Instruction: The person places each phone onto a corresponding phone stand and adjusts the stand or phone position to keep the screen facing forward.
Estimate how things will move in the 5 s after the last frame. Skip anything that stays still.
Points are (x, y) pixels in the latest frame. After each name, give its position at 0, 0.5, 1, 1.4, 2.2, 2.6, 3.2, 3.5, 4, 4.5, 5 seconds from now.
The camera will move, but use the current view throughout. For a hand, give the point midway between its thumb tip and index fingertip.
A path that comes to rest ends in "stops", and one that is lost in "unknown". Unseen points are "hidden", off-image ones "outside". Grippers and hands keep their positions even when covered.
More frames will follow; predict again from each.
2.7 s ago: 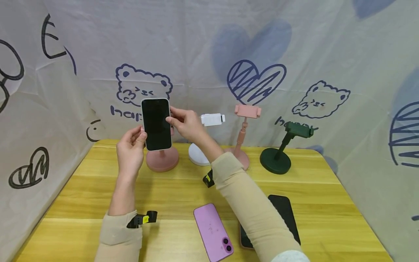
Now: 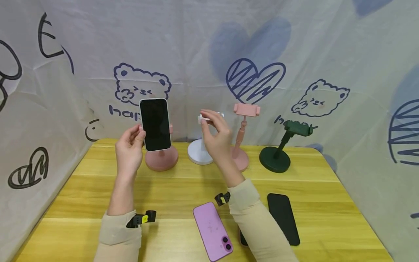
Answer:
left hand: (144, 128) (144, 128) (145, 128) (145, 128) (144, 127) (129, 122) (145, 118) (173, 121) (197, 126) (197, 128) (196, 131)
right hand: (201, 116) (217, 115) (217, 117) (216, 120) (216, 127) stops

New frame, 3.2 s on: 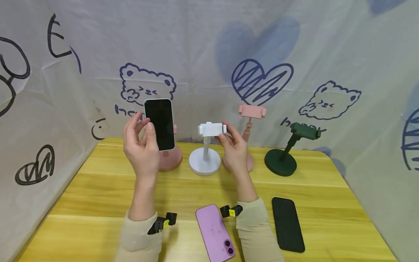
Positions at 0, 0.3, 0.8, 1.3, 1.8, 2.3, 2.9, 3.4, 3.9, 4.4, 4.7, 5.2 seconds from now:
left hand: (149, 118) (177, 122) (201, 128) (201, 129) stops
right hand: (220, 129) (220, 129) (220, 129) (221, 128) (220, 131) (219, 134) (222, 135) (221, 152) (208, 186) (208, 214) (205, 219) (205, 223)

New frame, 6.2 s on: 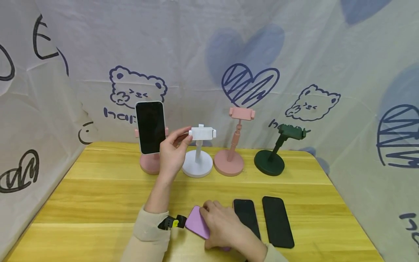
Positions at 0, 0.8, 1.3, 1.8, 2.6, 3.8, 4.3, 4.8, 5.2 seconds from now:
purple phone: (209, 229) (212, 227) (213, 222) (211, 208) (216, 179) (218, 161) (217, 159) (214, 150) (214, 150)
left hand: (191, 133) (191, 133) (191, 133) (191, 133) (191, 133) (198, 136) (206, 146) (202, 144) (202, 146)
right hand: (201, 222) (203, 220) (204, 217) (205, 201) (211, 171) (212, 155) (213, 155) (220, 149) (225, 152)

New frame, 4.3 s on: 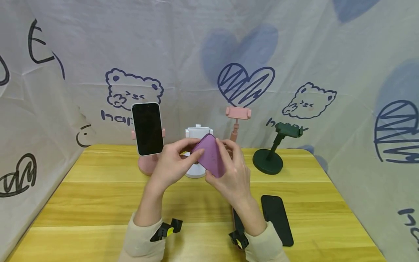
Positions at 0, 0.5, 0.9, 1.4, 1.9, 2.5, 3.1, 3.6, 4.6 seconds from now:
purple phone: (213, 158) (209, 149) (209, 149) (213, 152) (217, 156) (216, 155) (212, 140) (217, 144) (225, 130)
left hand: (203, 146) (198, 144) (198, 146) (205, 153) (205, 151) (204, 151) (198, 142) (203, 146) (191, 134)
right hand: (209, 155) (217, 149) (222, 151) (229, 149) (227, 151) (226, 151) (228, 145) (222, 148) (230, 135)

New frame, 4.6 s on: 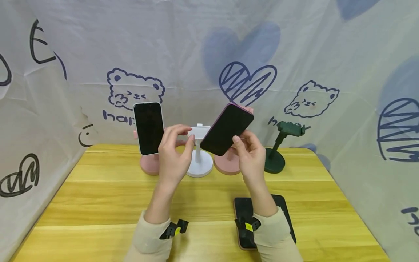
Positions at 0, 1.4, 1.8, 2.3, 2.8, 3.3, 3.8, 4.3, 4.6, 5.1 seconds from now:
purple phone: (227, 129) (208, 109) (208, 109) (208, 110) (207, 110) (206, 110) (202, 112) stops
right hand: (232, 134) (213, 113) (209, 114) stops

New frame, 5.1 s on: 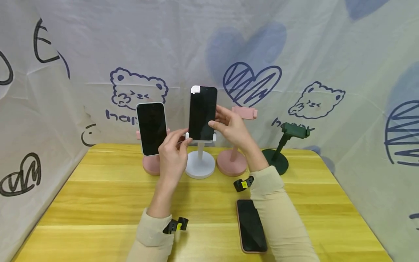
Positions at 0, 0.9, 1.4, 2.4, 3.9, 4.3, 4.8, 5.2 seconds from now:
right hand: (210, 115) (211, 103) (210, 104) (210, 106) (211, 109) (211, 110) stops

